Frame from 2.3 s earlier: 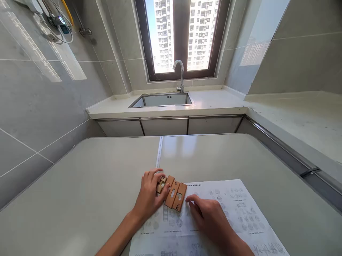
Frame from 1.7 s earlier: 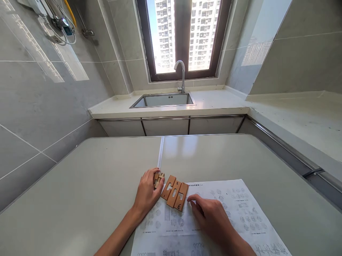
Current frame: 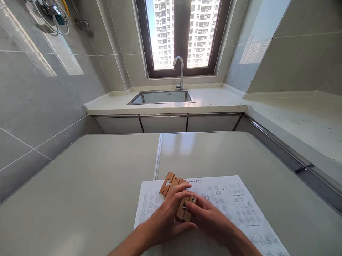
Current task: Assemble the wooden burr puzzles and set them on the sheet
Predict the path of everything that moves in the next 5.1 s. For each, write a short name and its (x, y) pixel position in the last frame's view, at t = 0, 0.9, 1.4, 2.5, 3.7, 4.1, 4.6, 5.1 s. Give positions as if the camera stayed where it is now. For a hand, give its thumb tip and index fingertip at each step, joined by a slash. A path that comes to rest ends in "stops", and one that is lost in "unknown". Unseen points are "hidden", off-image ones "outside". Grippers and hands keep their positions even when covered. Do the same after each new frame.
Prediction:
notched light wooden block: (182, 209) (179, 194) (182, 196) (189, 206) (193, 214) (196, 226) (196, 232) (196, 232)
notched light wooden block: hidden (199, 198) (200, 196) (208, 208) (205, 198) (204, 197) (197, 206) (180, 187)
notched light wooden block: (189, 208) (204, 195) (205, 194) (206, 196) (207, 173) (202, 176) (197, 179) (206, 176)
left hand: (193, 230)/(194, 197) (190, 208)/(180, 181) (192, 214)/(182, 180) (182, 199)/(198, 204) (199, 241)/(195, 200) (201, 255)/(200, 215) (200, 225)/(193, 209) (182, 193)/(185, 196)
right hand: (186, 202)/(177, 192) (192, 189)/(194, 193) (197, 190)/(197, 193) (205, 181)/(196, 192) (212, 174)/(206, 180) (207, 177)/(202, 181) (205, 181)/(197, 181) (213, 178)/(202, 178)

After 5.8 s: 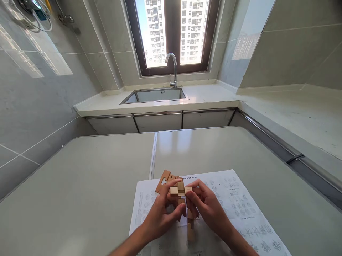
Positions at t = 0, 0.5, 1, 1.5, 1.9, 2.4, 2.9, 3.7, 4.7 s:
notched light wooden block: (191, 228) (191, 228) (191, 228) (191, 228) (189, 214) (187, 198) (186, 190) (182, 195) (184, 193)
notched light wooden block: (181, 193) (182, 202) (184, 202) (173, 188) (174, 188) (174, 188) (174, 188) (170, 186) (177, 194)
notched light wooden block: (181, 192) (179, 195) (181, 196) (172, 183) (172, 183) (173, 184) (173, 183) (170, 181) (175, 188)
left hand: (186, 205)/(182, 182) (187, 213)/(185, 190) (192, 223)/(184, 189) (179, 198)/(173, 178) (180, 197)/(173, 179) (181, 196)/(176, 179) (180, 196)/(175, 178) (175, 195)/(171, 175) (187, 207)/(178, 182)
right hand: (188, 188)/(189, 194) (188, 188)/(189, 197) (188, 185)/(192, 199) (181, 204)/(187, 207) (183, 204)/(183, 207) (188, 185)/(194, 195) (191, 181)/(196, 193) (184, 200)/(179, 204) (189, 185)/(181, 190)

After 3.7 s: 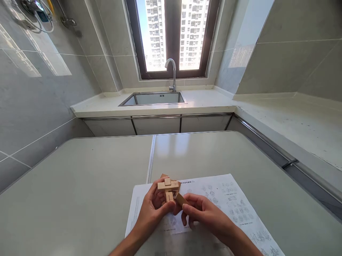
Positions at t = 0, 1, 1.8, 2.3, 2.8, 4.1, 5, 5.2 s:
notched light wooden block: (181, 200) (183, 199) (180, 198) (182, 207) (203, 172) (218, 174) stops
notched light wooden block: (169, 191) (176, 200) (178, 204) (179, 200) (203, 172) (218, 174) stops
notched light wooden block: (168, 186) (173, 193) (173, 196) (173, 204) (203, 172) (218, 174) stops
flat wooden slat with side-notched slot: (163, 177) (163, 177) (163, 177) (163, 177) (163, 183) (169, 190) (170, 188) (169, 187)
flat wooden slat with oval slot: (169, 184) (169, 184) (169, 184) (169, 184) (167, 193) (175, 195) stops
flat slotted wooden slat marked 3: (176, 184) (176, 184) (176, 184) (176, 184) (174, 194) (180, 202) (181, 204) (183, 206)
left hand: (174, 201)/(169, 180) (185, 213)/(177, 187) (186, 219)/(179, 188) (180, 218)/(183, 192) (172, 199)/(174, 182) (169, 193)/(168, 186) (168, 189)/(167, 194) (167, 187)/(167, 193)
right hand: (183, 206)/(177, 210) (188, 190)/(180, 195) (185, 195)/(179, 195) (184, 197)/(187, 212) (207, 174)/(206, 180) (192, 193)/(190, 193) (181, 213)/(180, 200) (181, 214)/(180, 201)

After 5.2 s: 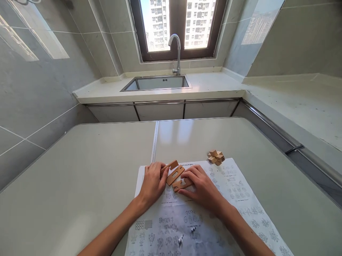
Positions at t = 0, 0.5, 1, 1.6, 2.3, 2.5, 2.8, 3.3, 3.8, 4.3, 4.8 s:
flat wooden slat with side-notched slot: (170, 166) (168, 159) (171, 160) (172, 164) stops
flat wooden slat with oval slot: (175, 175) (175, 175) (175, 175) (175, 175) (175, 173) (176, 173) (173, 168) (178, 166) (181, 168) (176, 164) (176, 165)
flat slotted wooden slat marked 3: (182, 183) (183, 182) (194, 170) (194, 169) (196, 169) (195, 170) (190, 168) (185, 173) (186, 173) (184, 172) (183, 172)
left hand: (168, 168)/(168, 173) (166, 161)/(169, 164) (169, 164)/(173, 163) (167, 166)/(165, 170) (175, 175)/(170, 173) (176, 177)/(170, 177) (172, 172)/(171, 175) (174, 176)/(179, 171) (175, 176)/(181, 169) (171, 172)/(174, 169) (172, 173)/(174, 172)
right hand: (180, 190)/(180, 180) (180, 184)/(183, 186) (194, 163)/(194, 175) (193, 164)/(192, 174) (200, 159)/(190, 168) (199, 159)/(192, 172) (190, 168)/(191, 178) (185, 172)/(186, 182) (185, 172)/(187, 183) (185, 175)/(191, 191) (184, 176)/(192, 191)

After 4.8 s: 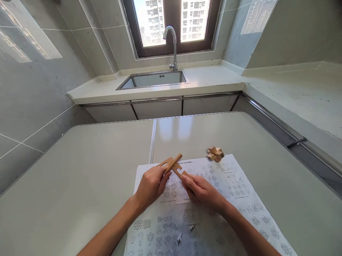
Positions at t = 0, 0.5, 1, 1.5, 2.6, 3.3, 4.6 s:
flat wooden slat with side-notched slot: (165, 163) (165, 163) (165, 163) (165, 163) (165, 166) (179, 175) (181, 176)
flat wooden slat with oval slot: (173, 164) (181, 171) (184, 172) (185, 173) (188, 167) (183, 177) hidden
flat slotted wooden slat marked 3: (180, 171) (181, 170) (181, 169) (181, 169) (187, 163) (179, 164) (174, 169)
left hand: (170, 173)/(172, 171) (175, 179)/(177, 178) (175, 177)/(180, 172) (175, 178)/(183, 172) (166, 168)/(162, 169) (174, 179)/(179, 174) (176, 176)/(175, 172)
right hand: (181, 175)/(190, 190) (180, 175)/(189, 191) (180, 177)/(186, 189) (180, 178)/(189, 190) (184, 171)/(188, 182) (183, 176)/(181, 181) (183, 179)/(183, 187)

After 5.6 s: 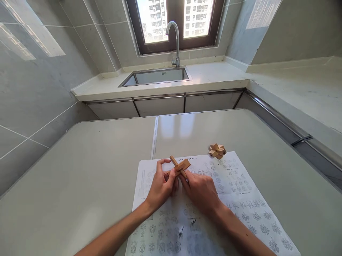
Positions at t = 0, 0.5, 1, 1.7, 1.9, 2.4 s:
flat wooden slat with side-notched slot: (178, 169) (178, 167) (176, 166) (199, 149) stops
flat wooden slat with oval slot: (179, 169) (179, 167) (180, 163) (201, 146) stops
flat slotted wooden slat marked 3: (178, 166) (177, 165) (179, 165) (200, 151) stops
right hand: (181, 174)/(184, 182) (181, 174)/(184, 183) (181, 173)/(183, 184) (201, 152)/(198, 161) stops

